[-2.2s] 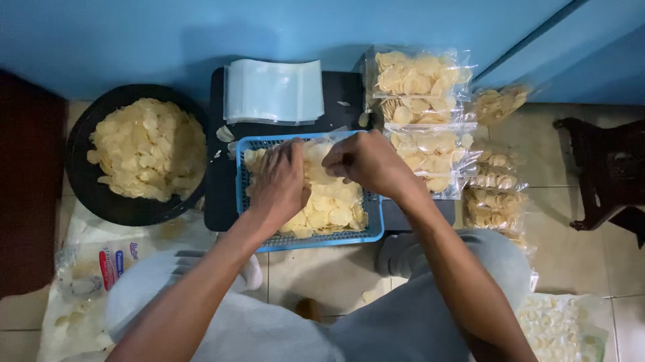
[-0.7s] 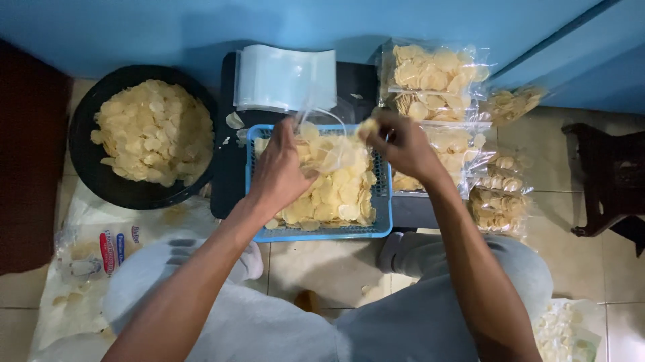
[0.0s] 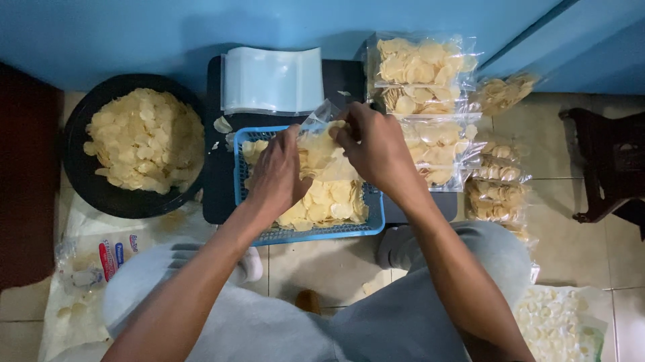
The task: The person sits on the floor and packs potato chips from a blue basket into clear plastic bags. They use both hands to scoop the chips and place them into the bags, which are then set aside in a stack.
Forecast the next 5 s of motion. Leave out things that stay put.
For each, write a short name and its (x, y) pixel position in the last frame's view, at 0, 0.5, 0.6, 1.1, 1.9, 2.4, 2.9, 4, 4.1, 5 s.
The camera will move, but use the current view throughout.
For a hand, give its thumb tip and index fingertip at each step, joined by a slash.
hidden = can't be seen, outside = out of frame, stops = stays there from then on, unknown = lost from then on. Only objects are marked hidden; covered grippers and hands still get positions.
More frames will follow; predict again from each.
clear plastic bag of chips: (319, 144) (320, 147) (318, 147) (290, 131) (279, 127) (275, 125) (320, 148) (321, 152) stops
handful of potato chips: hidden hidden hidden hidden hidden (346, 167) (343, 108) hidden hidden hidden
left hand: (307, 181)/(298, 129) (307, 181)/(299, 130) (306, 181)/(298, 131) (322, 161)/(278, 123) (302, 153)/(249, 98) (298, 149)/(250, 97) (319, 177)/(295, 122) (318, 180)/(302, 124) stops
right hand: (339, 132)/(344, 126) (334, 138)/(330, 130) (335, 139)/(329, 131) (388, 88)/(365, 82) (350, 176)/(348, 175) (346, 172)/(356, 175) (349, 116)/(356, 118) (333, 148)/(326, 150) (333, 152)/(324, 154) (341, 145)/(324, 147)

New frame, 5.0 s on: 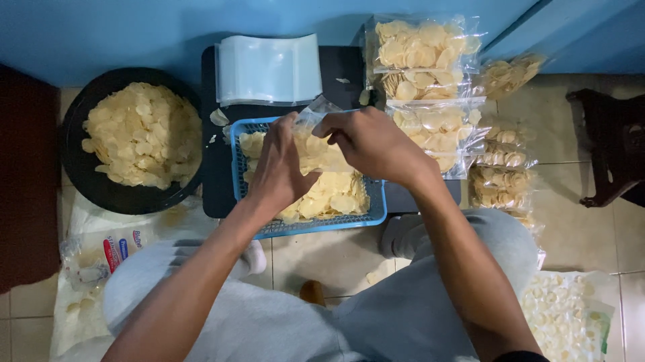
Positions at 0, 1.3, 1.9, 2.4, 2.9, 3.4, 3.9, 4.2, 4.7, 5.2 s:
clear plastic bag of chips: (316, 143) (304, 132) (307, 132) (305, 134) (313, 138) (315, 141) (315, 140) (316, 140) (304, 134) (294, 131)
handful of potato chips: hidden (351, 139) (347, 151) (358, 115) (329, 121) (331, 119) hidden hidden hidden hidden
left hand: (316, 175)/(298, 115) (312, 163)/(274, 97) (311, 163)/(276, 99) (313, 166)/(275, 98) (318, 168)/(286, 101) (317, 171)/(293, 105) (317, 172)/(295, 106) (317, 172)/(295, 105) (317, 163)/(266, 99) (308, 163)/(260, 98)
right hand: (337, 134)/(320, 136) (352, 150)/(354, 138) (346, 161)/(348, 151) (356, 120)/(362, 112) (324, 125)/(322, 116) (332, 126)/(323, 114) (328, 133)/(315, 131) (325, 132)/(321, 129) (356, 77)/(340, 79) (350, 157)/(353, 155)

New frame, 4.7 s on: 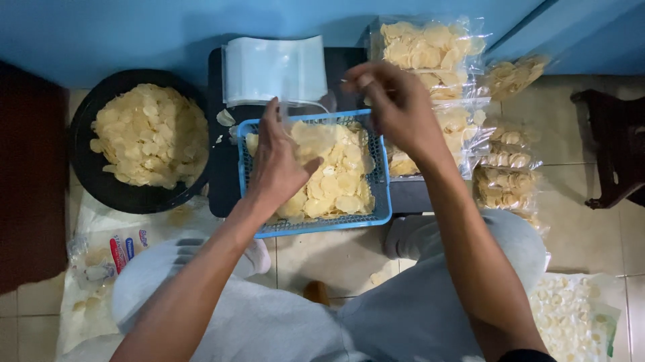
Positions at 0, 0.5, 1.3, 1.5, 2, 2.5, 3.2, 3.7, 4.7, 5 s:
clear plastic bag of chips: (310, 134) (300, 131) (296, 129) (296, 129) (300, 130) (302, 131) (305, 132) (305, 132) (315, 142) (318, 143)
handful of potato chips: hidden hidden hidden hidden hidden hidden hidden (325, 165) (324, 133) (324, 141)
left hand: (323, 162)/(274, 99) (315, 162)/(267, 98) (311, 157)/(261, 97) (311, 158)/(260, 96) (313, 157)/(266, 94) (311, 160)/(271, 95) (314, 161)/(277, 95) (312, 163)/(276, 96) (325, 177)/(294, 102) (326, 182)/(300, 106)
right hand: (363, 77)/(347, 79) (355, 158)/(358, 156) (351, 149)/(343, 137) (334, 163)/(333, 158) (334, 187)/(334, 182) (335, 189)/(335, 185) (343, 181)/(333, 173) (337, 187)/(335, 182) (333, 135)/(328, 129) (328, 144)/(326, 138)

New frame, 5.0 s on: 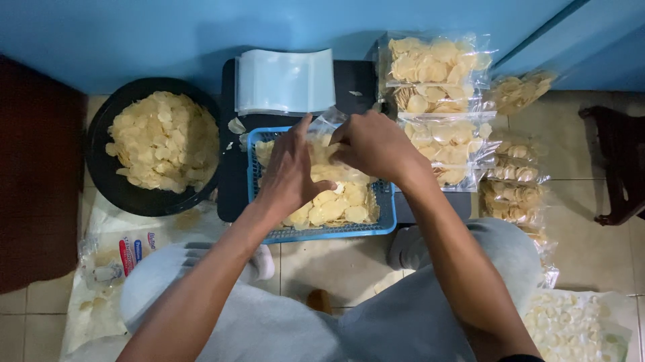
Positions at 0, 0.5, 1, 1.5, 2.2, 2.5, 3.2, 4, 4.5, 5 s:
clear plastic bag of chips: (326, 152) (326, 158) (328, 153) (329, 145) (318, 114) (309, 133) (311, 124) (325, 123) (352, 144) (373, 142)
left hand: (333, 190)/(310, 115) (325, 197)/(303, 121) (318, 189)/(300, 126) (316, 179)/(292, 121) (263, 90)/(273, 101) (249, 95)/(272, 105) (263, 98)/(279, 117) (283, 103)/(290, 124) (312, 108)/(309, 119) (382, 194)/(353, 99)
right hand: (335, 153)/(334, 147) (334, 149)/(339, 153) (352, 154)/(353, 161) (355, 135)/(346, 147) (373, 139)/(365, 130) (360, 198)/(333, 160) (365, 161)/(345, 135) (370, 129)/(377, 111) (403, 207)/(377, 142) (375, 134)/(371, 134)

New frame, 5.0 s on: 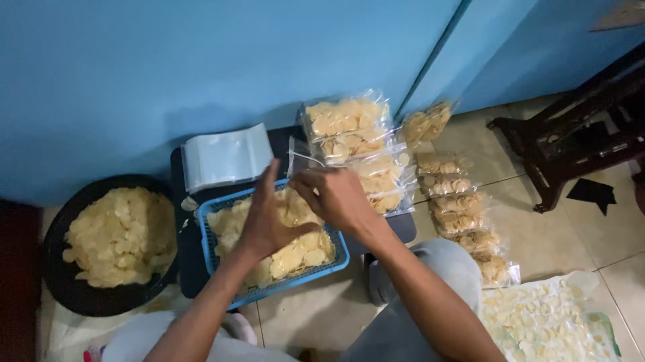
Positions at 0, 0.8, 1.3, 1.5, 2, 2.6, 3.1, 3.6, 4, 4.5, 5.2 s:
clear plastic bag of chips: (297, 191) (247, 196) (222, 186) (211, 188) (232, 196) (259, 204) (250, 201) (253, 201) stops
left hand: (320, 232)/(275, 161) (269, 205)/(221, 173) (250, 192)/(191, 172) (242, 191)/(181, 174) (264, 206)/(201, 178) (277, 232)/(233, 185) (267, 220)/(227, 189) stops
right hand: (294, 184)/(292, 185) (303, 195)/(300, 188) (276, 246)/(264, 226) (279, 226)/(273, 218) (305, 212)/(300, 197) (308, 222)/(302, 214) (315, 208)/(306, 190) (318, 195)/(315, 189) (299, 218)/(302, 208) (305, 199)/(306, 190) (309, 205)/(305, 199)

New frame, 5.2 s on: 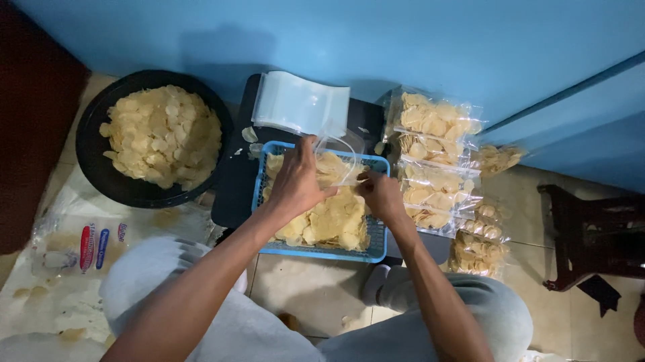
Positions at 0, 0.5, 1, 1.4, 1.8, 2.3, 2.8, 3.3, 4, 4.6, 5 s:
clear plastic bag of chips: (335, 164) (335, 163) (335, 167) (344, 173) (341, 173) (337, 172) (340, 173) (345, 173) (346, 173) (345, 179) (347, 183)
handful of potato chips: hidden hidden hidden (397, 145) (357, 162) hidden hidden hidden hidden hidden hidden
left hand: (334, 191)/(317, 139) (336, 191)/(319, 140) (337, 197)/(320, 140) (340, 205)/(328, 143) (343, 205)/(331, 146) (340, 202)/(329, 146) (340, 205)/(330, 148) (341, 215)/(336, 140) (339, 207)/(336, 145) (331, 216)/(329, 151) (332, 219)/(332, 155)
right hand: (360, 187)/(358, 180) (353, 189)/(353, 175) (340, 204)/(351, 202) (392, 146)/(396, 136) (357, 163)/(355, 159) (354, 158)/(348, 154) (364, 166)/(346, 160) (354, 181)/(341, 179) (367, 177)/(356, 168) (368, 194)/(344, 192) (362, 203)/(344, 207)

